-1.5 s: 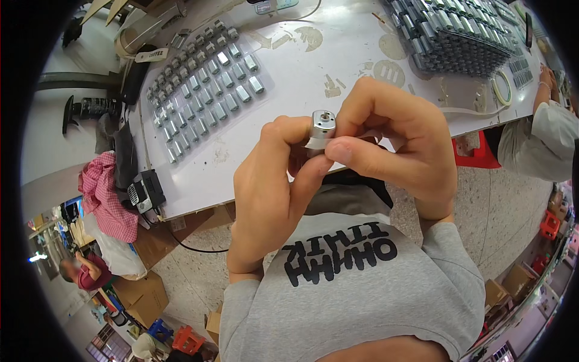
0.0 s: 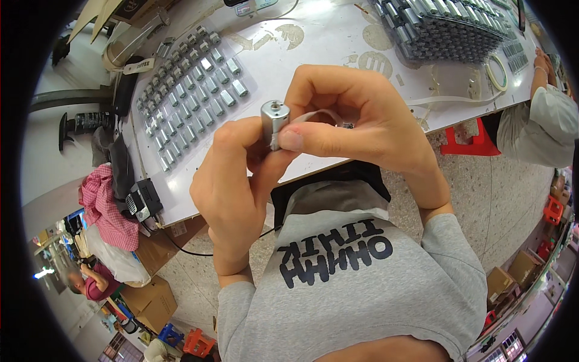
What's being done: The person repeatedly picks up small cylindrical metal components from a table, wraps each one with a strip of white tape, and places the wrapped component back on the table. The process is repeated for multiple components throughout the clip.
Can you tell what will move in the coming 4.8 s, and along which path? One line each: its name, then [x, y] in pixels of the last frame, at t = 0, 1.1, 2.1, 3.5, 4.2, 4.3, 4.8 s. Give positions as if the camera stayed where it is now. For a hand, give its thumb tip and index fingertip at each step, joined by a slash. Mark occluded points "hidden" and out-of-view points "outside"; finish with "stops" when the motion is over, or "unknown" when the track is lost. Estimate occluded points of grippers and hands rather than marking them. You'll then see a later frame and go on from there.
small silver motor: [275, 124] [285, 135] [298, 146] [310, 167] [293, 129] [308, 132] [315, 163]
white tape strip: [303, 119] [339, 124] [309, 144] [316, 171] [454, 105] [444, 114] [333, 168]
left hand: [292, 138]/[267, 126] [269, 149]/[300, 142] [329, 164]/[280, 117] [322, 213]/[253, 125] [299, 150]/[294, 104] [313, 162]/[316, 106] [329, 175]/[305, 133]
right hand: [286, 141]/[301, 132] [295, 150]/[297, 121] [325, 143]/[334, 145] [323, 185]/[336, 156] [327, 152]/[343, 137] [324, 157]/[331, 136] [350, 165]/[361, 164]

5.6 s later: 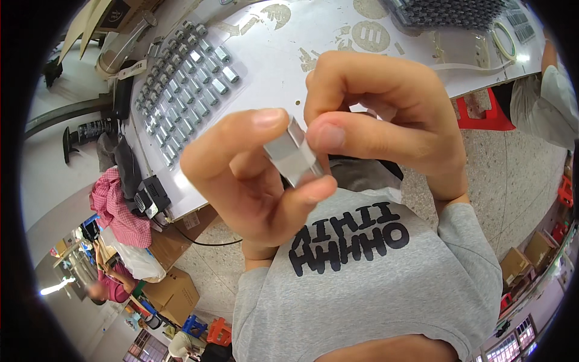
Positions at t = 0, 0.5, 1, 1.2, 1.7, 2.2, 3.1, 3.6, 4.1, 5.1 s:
small silver motor: [293, 154] [298, 84] [295, 114] [291, 126] [295, 123] [284, 117] [267, 100] [230, 98] [186, 116] [153, 119]
white tape strip: [308, 152] [308, 101] [319, 120] [331, 123] [312, 124] [345, 101] [426, 63] [467, 83] [491, 224] [476, 200]
left hand: [331, 201]/[250, 100] [315, 105]/[297, 75] [303, 127]/[295, 89] [297, 135]/[283, 83] [296, 137]/[276, 74] [268, 127]/[259, 52] [258, 115]/[285, 87] [215, 98]/[237, 88] [181, 119]/[181, 108] [160, 117]/[151, 119]
right hand: [317, 146]/[335, 138] [320, 96]/[333, 91] [345, 120]/[354, 111] [342, 135]/[354, 113] [338, 114]/[341, 107] [308, 124]/[317, 108] [292, 128]/[288, 124] [336, 194]/[341, 189] [427, 296]/[430, 284] [467, 305]/[471, 283]

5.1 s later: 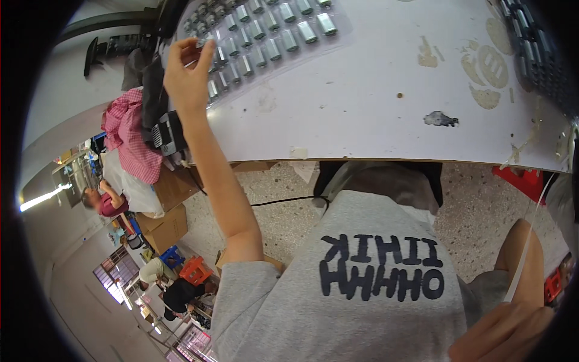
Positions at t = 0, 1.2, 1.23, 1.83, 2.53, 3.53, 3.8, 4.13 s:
small silver motor: hidden hidden hidden hidden hidden [217, 34] [243, 36] [398, 106]
white tape strip: [514, 285] [548, 225] [553, 220] [541, 131] [472, 159] [428, 116] [484, 136] [471, 149]
left hand: [213, 43]/[199, 42] [183, 31]/[185, 23] [178, 26]/[179, 18] unknown
right hand: outside/[474, 353] [558, 222]/[536, 211] [563, 217]/[542, 206] [547, 147]/[539, 115] [483, 152]/[466, 131] [457, 143]/[443, 130] [495, 169]/[478, 147] [473, 185]/[475, 153]

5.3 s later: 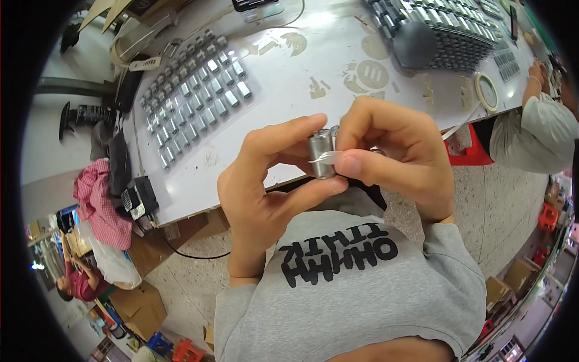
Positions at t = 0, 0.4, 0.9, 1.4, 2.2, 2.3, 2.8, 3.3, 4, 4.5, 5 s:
small silver motor: [322, 154] [330, 151] [329, 154] [326, 136] [363, 131] [365, 131] [362, 145] [325, 145] [318, 154] [339, 151] [330, 133]
white tape strip: [329, 158] [335, 161] [330, 160] [351, 135] [374, 152] [375, 154] [356, 147] [336, 141] [329, 154] [346, 153] [336, 134]
left hand: [348, 183]/[309, 115] [352, 180]/[326, 115] [347, 177]/[327, 119] [334, 166]/[322, 115] [365, 156]/[342, 85] [371, 161]/[344, 86] [344, 142]/[337, 107] [320, 162]/[312, 125] [335, 172]/[300, 129] [354, 184]/[317, 113] [347, 158]/[321, 108]
right hand: [345, 168]/[348, 162] [344, 174]/[357, 162] [337, 167]/[356, 160] [317, 150]/[333, 143] [367, 114]/[362, 104] [374, 115]/[365, 104] [398, 102]/[373, 96] [345, 137]/[340, 140] [339, 146]/[347, 142] [348, 143]/[336, 152] [346, 136]/[350, 137]

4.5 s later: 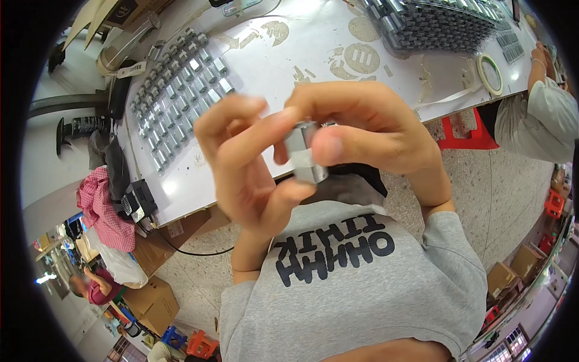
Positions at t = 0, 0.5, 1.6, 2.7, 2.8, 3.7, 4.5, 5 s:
small silver motor: [306, 153] [302, 130] [283, 146] [292, 111] [295, 115] [302, 135] [309, 109] [303, 112]
white tape strip: [309, 157] [309, 130] [308, 145] [318, 121] [318, 126] [322, 141] [315, 120] [314, 120]
left hand: [325, 189]/[279, 113] [324, 155]/[287, 104] [320, 178]/[255, 120] [307, 136]/[267, 65] [312, 139]/[278, 77] [324, 179]/[255, 101] [318, 128]/[296, 76] [302, 118]/[322, 110]
right hand: [306, 148]/[303, 155] [317, 133]/[327, 132] [332, 140]/[342, 129] [323, 136]/[320, 115] [329, 142]/[323, 123] [344, 144]/[357, 135] [336, 121]/[340, 115] [329, 138]/[328, 130]

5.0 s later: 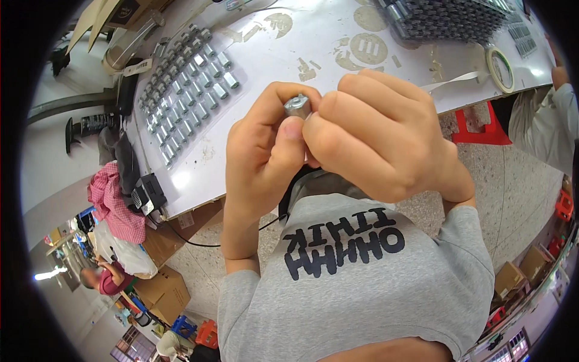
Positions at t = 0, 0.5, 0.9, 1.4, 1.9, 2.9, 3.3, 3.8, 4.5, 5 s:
small silver motor: [298, 109] [170, 120] [168, 96] [171, 100] hidden hidden hidden hidden hidden hidden
small silver motor: hidden hidden hidden hidden hidden [267, 111] [292, 123] [293, 128] [284, 115] [280, 114]
white tape strip: [309, 118] [356, 99] [343, 100] [355, 102] [359, 125] [292, 139] [292, 135] [294, 136] [294, 123] [289, 121]
left hand: [296, 115]/[319, 106] [176, 115]/[176, 105] [174, 94]/[164, 98] [171, 109]/[167, 101] [176, 89]/[169, 81] [263, 136]/[259, 93] [295, 155]/[266, 120] [306, 157]/[268, 130] [285, 137]/[259, 108] [286, 131]/[259, 87]
right hand: [327, 135]/[323, 128] [358, 98]/[358, 93] [345, 101]/[348, 96] [356, 101]/[353, 95] [369, 122]/[354, 106] [312, 135]/[306, 132] [307, 137]/[315, 134] [305, 142]/[320, 134] [311, 128]/[318, 119] [314, 123]/[320, 118]

